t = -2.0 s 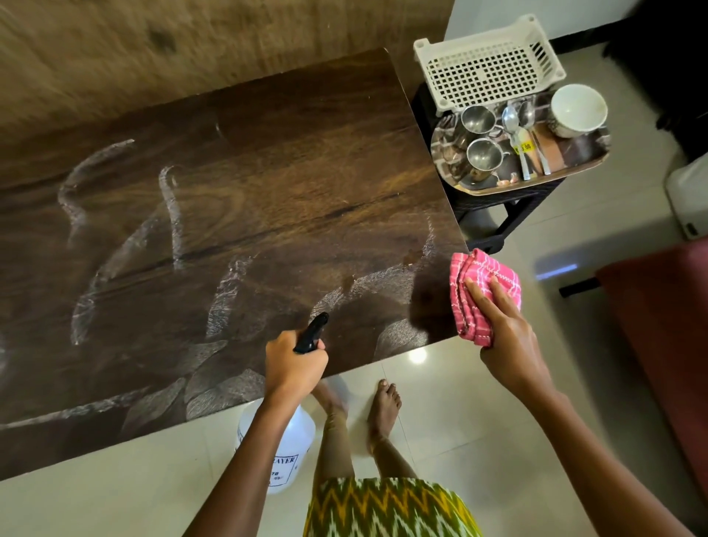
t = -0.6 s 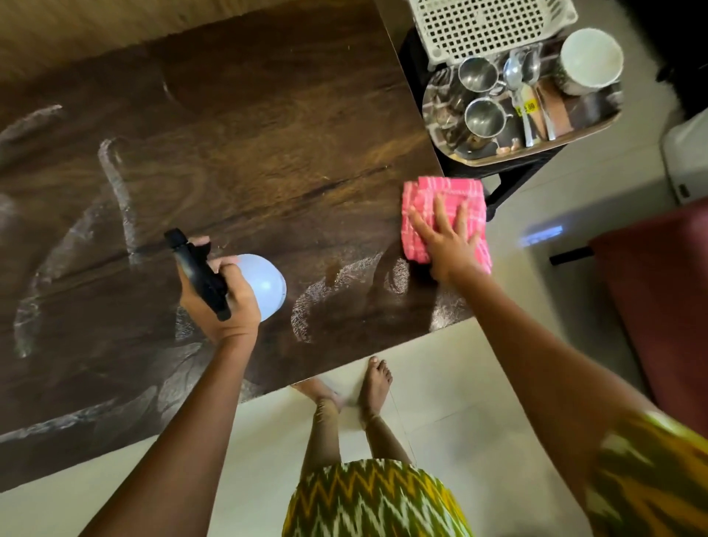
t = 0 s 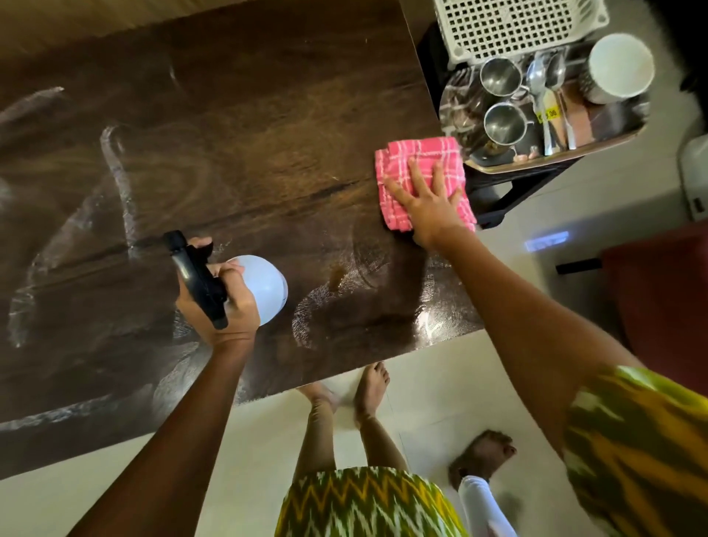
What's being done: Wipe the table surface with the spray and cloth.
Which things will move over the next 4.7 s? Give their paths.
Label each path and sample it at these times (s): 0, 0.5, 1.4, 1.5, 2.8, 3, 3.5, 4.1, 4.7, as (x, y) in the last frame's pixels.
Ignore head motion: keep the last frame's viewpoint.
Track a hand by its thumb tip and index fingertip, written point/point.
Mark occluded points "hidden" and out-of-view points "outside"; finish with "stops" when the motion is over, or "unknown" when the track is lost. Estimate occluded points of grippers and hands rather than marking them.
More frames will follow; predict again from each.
white spray bottle with black nozzle: (250, 288) (250, 286) (198, 300) (187, 298) (186, 292) (187, 294) (189, 339) (198, 358) (196, 360)
pink checked cloth: (424, 185) (424, 203) (354, 298) (385, 284) (357, 186) (301, 256) (356, 287) (426, 295) (383, 269)
left hand: (220, 264)/(215, 244) (225, 266)/(231, 259) (168, 272)/(149, 249) (156, 270)/(136, 250) (156, 270)/(166, 254) (158, 266)/(140, 247) (150, 309)/(140, 292) (159, 339)/(147, 317) (158, 342)/(150, 318)
right hand: (424, 224)/(389, 173) (422, 239)/(391, 187) (361, 340)/(316, 303) (393, 325)/(349, 286) (366, 228)/(322, 184) (304, 289)/(264, 254) (350, 321)/(317, 275) (419, 329)/(394, 275) (379, 299)/(346, 252)

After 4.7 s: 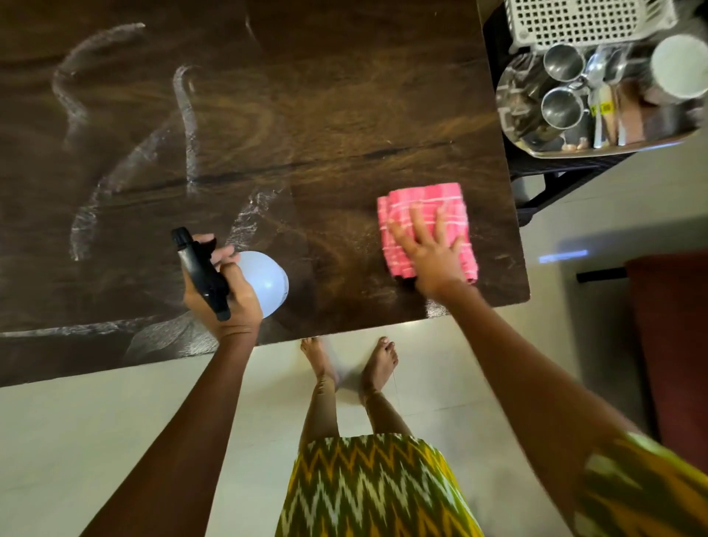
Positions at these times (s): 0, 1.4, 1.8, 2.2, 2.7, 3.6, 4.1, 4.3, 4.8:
white spray bottle with black nozzle: (252, 282) (175, 448) (148, 420) (89, 316) (84, 306) (91, 301) (70, 304) (72, 303) (78, 301)
pink checked cloth: (426, 233) (363, 322) (351, 290) (269, 332) (251, 309) (318, 245) (320, 304) (255, 255) (294, 247)
left hand: (222, 258)/(217, 237) (187, 353)/(194, 354) (159, 335)/(164, 330) (55, 276)/(33, 251) (51, 280)/(37, 260) (64, 281)/(76, 264) (6, 266)/(37, 248) unknown
right hand: (417, 262)/(393, 211) (357, 364)/(346, 310) (351, 324)/(346, 272) (269, 390)/(249, 332) (255, 348)/(222, 302) (320, 277)/(292, 225) (326, 349)/(291, 299) (258, 282)/(219, 237) (298, 280)/(262, 228)

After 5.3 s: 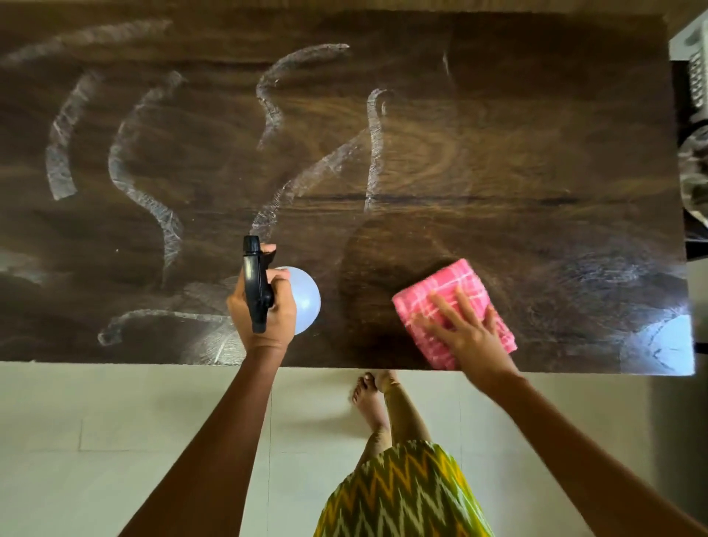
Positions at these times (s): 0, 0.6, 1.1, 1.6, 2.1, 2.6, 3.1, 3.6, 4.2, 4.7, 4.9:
white spray bottle with black nozzle: (291, 297) (302, 288) (355, 327) (353, 297) (342, 207) (309, 157) (303, 159) stops
pink checked cloth: (451, 313) (450, 289) (496, 271) (492, 270) (510, 201) (457, 259) (397, 247) (396, 187) (379, 170) (399, 129) (406, 200)
left hand: (278, 272)/(285, 264) (325, 248)/(328, 226) (380, 263)/(381, 273) (377, 219)/(377, 230) (335, 165)/(345, 145) (286, 115)/(278, 103) (281, 130)/(274, 105) (279, 127)/(271, 106) (281, 132)/(293, 131) (287, 137)/(294, 137) (286, 132)/(293, 140)
right hand: (457, 360)/(420, 310) (460, 319)/(429, 272) (496, 311)/(482, 255) (493, 310)/(478, 256) (508, 241)/(496, 185) (479, 317)/(438, 263) (418, 308)/(378, 258) (396, 224)/(364, 181) (380, 201)/(344, 164) (403, 155)/(368, 113) (412, 255)/(377, 207)

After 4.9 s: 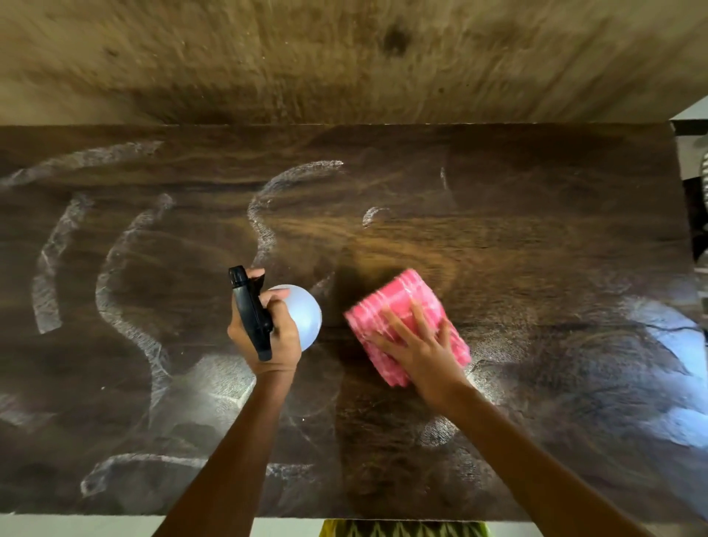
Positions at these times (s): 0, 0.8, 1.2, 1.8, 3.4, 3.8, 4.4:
white spray bottle with black nozzle: (289, 314) (288, 315) (290, 312) (347, 316) hidden hidden (292, 208)
pink checked cloth: (405, 327) (460, 271) (392, 303) (488, 287) hidden hidden (371, 205)
left hand: (274, 298)/(283, 290) (272, 295)/(286, 284) (273, 288)/(267, 264) (378, 240)/(382, 248) unknown
right hand: (412, 390)/(374, 335) (465, 301)/(431, 257) (401, 351)/(361, 315) (488, 320)/(472, 264) unknown

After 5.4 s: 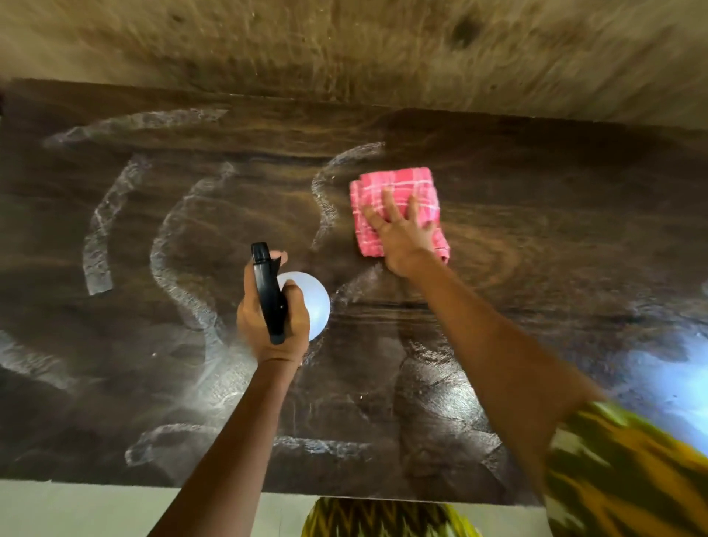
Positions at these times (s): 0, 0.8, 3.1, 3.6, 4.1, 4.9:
white spray bottle with black nozzle: (301, 303) (304, 309) (254, 456) outside outside outside
pink checked cloth: (397, 214) (452, 341) outside (415, 505) (404, 504) (391, 495)
left hand: (285, 280)/(278, 251) (288, 284)/(288, 257) (242, 426)/(227, 387) outside/(255, 530) outside (224, 479)/(229, 478)
right hand: (395, 250)/(368, 197) (458, 396)/(415, 337) outside/(366, 522) outside/(400, 487) outside/(391, 494) outside/(376, 484)

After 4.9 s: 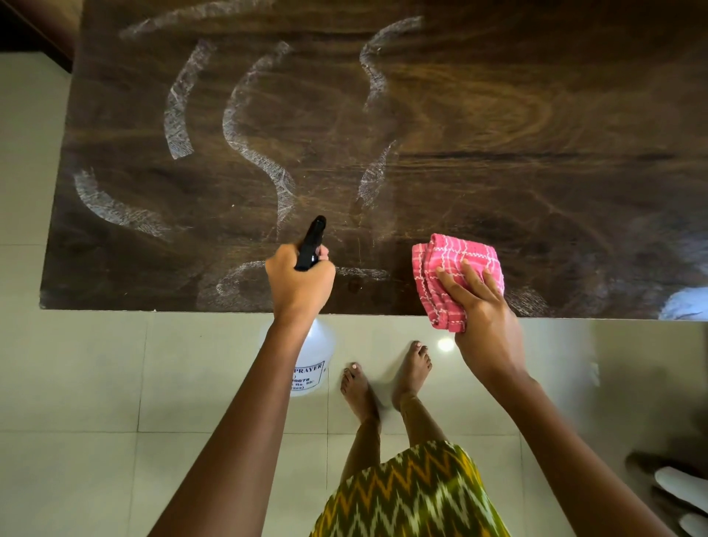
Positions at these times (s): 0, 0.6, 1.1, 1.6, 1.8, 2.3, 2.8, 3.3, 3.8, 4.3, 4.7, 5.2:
white spray bottle with black nozzle: (308, 343) (282, 292) (229, 247) (221, 244) (224, 245) (226, 246) (212, 228) (218, 222) (239, 103) (249, 105) (249, 107) (241, 99)
pink checked cloth: (457, 280) (453, 259) (392, 320) (378, 312) (408, 238) (408, 248) (403, 252) (377, 228) (357, 156) (386, 114) (436, 172) (377, 180)
left hand: (320, 253)/(324, 253) (276, 226)/(285, 214) (199, 214)/(182, 198) (196, 218)/(186, 194) (199, 222)/(192, 197) (205, 227)/(204, 209) (190, 211)/(196, 184) (186, 195)/(171, 170) (206, 62)/(195, 37) (224, 60)/(206, 50) (225, 75)/(218, 65) (227, 72)/(218, 54)
right hand: (451, 320)/(444, 272) (447, 296)/(447, 242) (382, 358)/(370, 300) (372, 357)/(353, 297) (405, 271)/(385, 216) (409, 279)/(382, 232) (417, 309)/(375, 257) (390, 282)/(351, 235) (354, 188)/(323, 144) (379, 142)/(354, 94) (440, 215)/(407, 163) (388, 226)/(352, 185)

